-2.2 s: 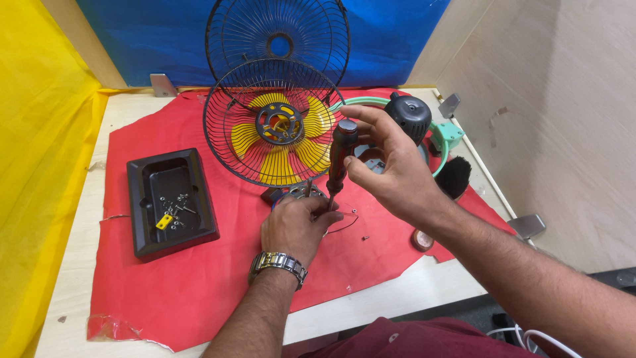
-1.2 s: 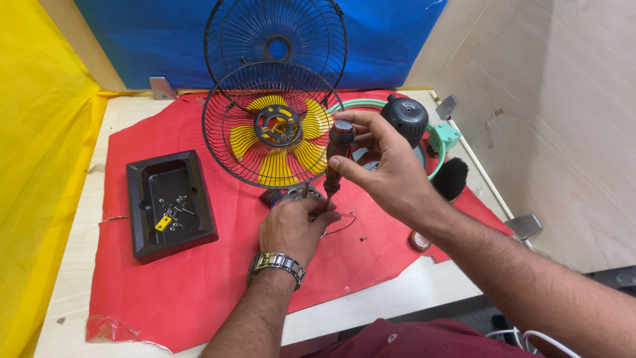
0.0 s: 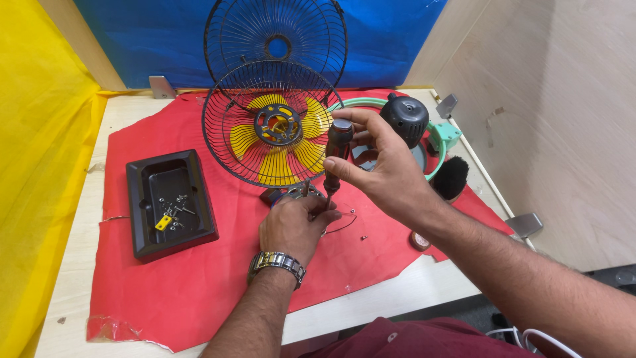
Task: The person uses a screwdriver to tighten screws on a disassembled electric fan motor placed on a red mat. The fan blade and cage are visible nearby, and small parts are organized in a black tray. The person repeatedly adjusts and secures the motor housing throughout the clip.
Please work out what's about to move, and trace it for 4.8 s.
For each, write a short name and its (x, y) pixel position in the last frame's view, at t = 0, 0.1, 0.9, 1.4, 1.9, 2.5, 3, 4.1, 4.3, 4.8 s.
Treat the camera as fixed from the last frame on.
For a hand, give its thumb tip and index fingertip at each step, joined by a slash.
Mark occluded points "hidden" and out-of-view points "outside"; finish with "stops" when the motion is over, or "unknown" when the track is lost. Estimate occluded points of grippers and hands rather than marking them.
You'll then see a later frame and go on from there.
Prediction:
right hand: (329, 165)/(336, 118) (329, 164)/(336, 116) (336, 161)/(338, 114) (329, 156)/(338, 116) (330, 161)/(333, 115) (341, 159)/(340, 111) (334, 159)/(339, 117) (329, 161)/(335, 116) (336, 163)/(336, 113) (350, 159)/(341, 113)

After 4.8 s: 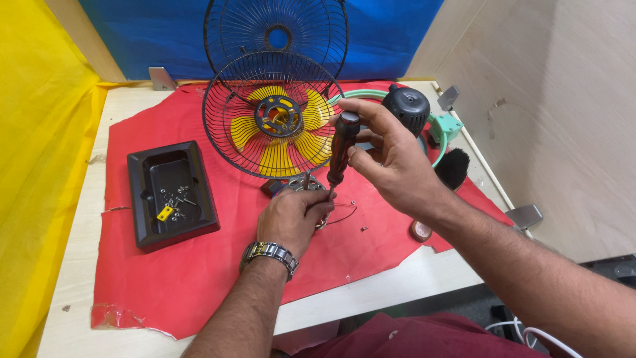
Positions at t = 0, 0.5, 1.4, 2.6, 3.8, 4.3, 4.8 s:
black-handled screwdriver: (338, 162) (337, 164) (331, 168) (330, 165) (331, 162) (342, 150) (367, 199)
left hand: (329, 206)/(329, 197) (330, 208)/(328, 197) (333, 212)/(326, 202) (335, 210)/(328, 200) (333, 211)/(328, 200) (332, 216)/(328, 199) (322, 219)/(326, 197)
right hand: (350, 150)/(341, 104) (339, 155)/(337, 106) (325, 164)/(329, 118) (325, 162)/(329, 115) (334, 158)/(329, 106) (350, 139)/(352, 98) (340, 202)/(341, 193)

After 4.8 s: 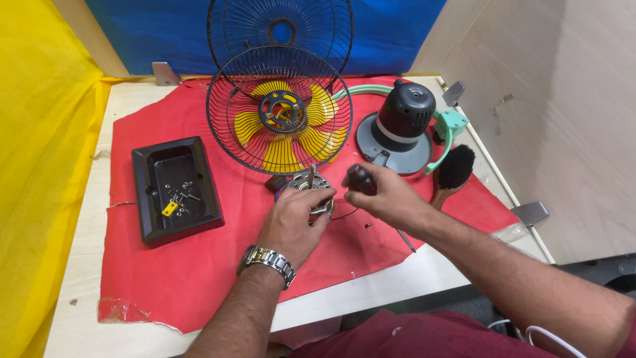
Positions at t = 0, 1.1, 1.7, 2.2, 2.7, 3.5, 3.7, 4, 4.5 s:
black-handled screwdriver: (373, 194) (360, 204) (387, 194) (389, 160) (373, 168) (378, 147) (389, 146) (400, 141) (375, 166)
small dark screw: (368, 226) (368, 226) (368, 226) (367, 207) (352, 218) (340, 194) hidden hidden hidden
left hand: (327, 214)/(331, 191) (328, 217)/(329, 200) (317, 220)/(326, 204) (320, 219)/(330, 201) (322, 220)/(328, 205) (326, 207)/(333, 188) (347, 207)/(330, 183) (344, 196)/(335, 194) (322, 191)/(323, 182)
right hand: (345, 197)/(346, 187) (333, 216)/(341, 204) (364, 160)/(372, 176) (388, 119)/(381, 132) (369, 133)/(368, 147) (389, 110)/(382, 126) (410, 99)/(394, 121) (433, 94)/(414, 110) (356, 149)/(357, 152)

